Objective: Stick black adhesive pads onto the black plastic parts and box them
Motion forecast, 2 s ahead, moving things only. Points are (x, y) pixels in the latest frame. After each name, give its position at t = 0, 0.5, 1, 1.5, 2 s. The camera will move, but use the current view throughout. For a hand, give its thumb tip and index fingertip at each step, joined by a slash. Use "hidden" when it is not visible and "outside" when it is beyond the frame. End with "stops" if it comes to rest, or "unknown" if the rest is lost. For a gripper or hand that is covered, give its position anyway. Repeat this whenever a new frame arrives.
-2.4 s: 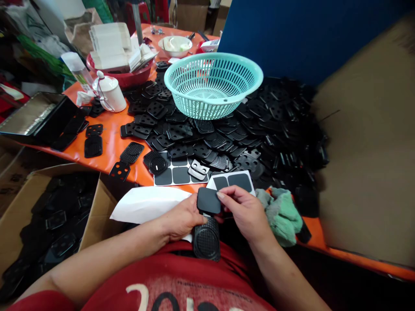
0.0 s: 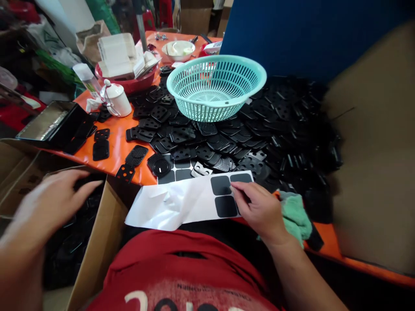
white backing sheet with black pads: (191, 200) (195, 207) (190, 217) (186, 219) (186, 219)
black adhesive pad: (220, 185) (221, 183) (221, 183) (260, 193) (227, 208)
right hand: (234, 189)/(229, 185) (229, 192)/(226, 183) (225, 196)/(219, 192) (267, 190)/(271, 189) (230, 208)/(228, 206)

